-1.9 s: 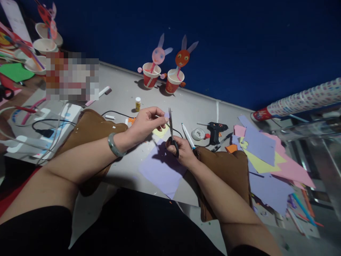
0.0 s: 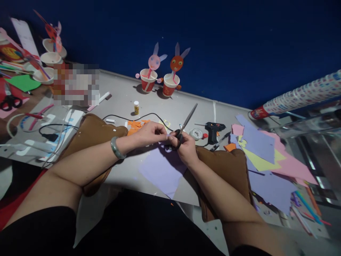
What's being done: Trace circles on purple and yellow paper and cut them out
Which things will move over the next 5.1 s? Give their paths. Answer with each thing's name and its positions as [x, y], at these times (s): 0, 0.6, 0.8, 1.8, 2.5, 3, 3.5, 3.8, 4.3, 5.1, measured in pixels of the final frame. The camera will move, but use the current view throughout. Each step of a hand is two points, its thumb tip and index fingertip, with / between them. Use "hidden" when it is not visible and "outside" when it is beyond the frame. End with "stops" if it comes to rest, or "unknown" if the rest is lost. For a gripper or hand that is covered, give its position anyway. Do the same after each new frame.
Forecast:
black-handled scissors: [181, 129] [183, 129] [182, 129] [206, 120] [200, 120] [196, 121] [196, 122] [195, 123] [194, 122] [186, 125]
left hand: [168, 137]/[164, 139] [169, 136]/[166, 137] [165, 132]/[163, 133] [146, 142]/[145, 142] [163, 144]/[166, 145] [167, 150]/[165, 148] [166, 149]/[167, 148] [166, 148]/[166, 147] [166, 147]/[166, 147] [165, 129]/[164, 131]
right hand: [166, 137]/[170, 138] [167, 135]/[171, 139] [167, 134]/[171, 138] [188, 119]/[188, 127] [183, 121]/[184, 129] [181, 123]/[182, 131] [181, 124]/[181, 131] [179, 124]/[180, 132] [179, 124]/[180, 132] [171, 130]/[173, 135]

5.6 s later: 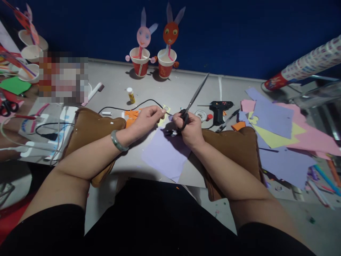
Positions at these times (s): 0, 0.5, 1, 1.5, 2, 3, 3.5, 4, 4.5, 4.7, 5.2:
black-handled scissors: [189, 107] [189, 109] [171, 117] [168, 118] stops
small purple paper cutout: [164, 111] [170, 118] [164, 106] [163, 107] [163, 107] [163, 107] [162, 107] [162, 106] stops
left hand: [167, 111]/[162, 118] [174, 120]/[165, 122] [168, 107]/[160, 113] [167, 108]/[160, 112] [168, 108]/[160, 113] [166, 108]/[159, 112] [166, 107]/[158, 111] [165, 107]/[158, 110] [163, 104]/[157, 108] stops
right hand: [170, 116]/[174, 121] [170, 116]/[174, 122] [162, 133]/[165, 130] [161, 134]/[165, 133] [162, 134]/[166, 133] [162, 134]/[168, 134] [162, 134]/[168, 134] [160, 135]/[168, 135] stops

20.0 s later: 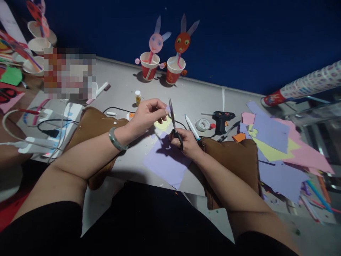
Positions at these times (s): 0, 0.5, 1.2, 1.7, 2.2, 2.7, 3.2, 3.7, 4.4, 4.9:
left hand: [171, 111]/[163, 114] [177, 112]/[166, 114] [174, 116]/[166, 121] [173, 117]/[166, 121] [174, 118]/[166, 121] [174, 117]/[165, 121] [172, 116]/[165, 120] [172, 115]/[165, 119] [170, 113]/[164, 117] [168, 113]/[163, 116]

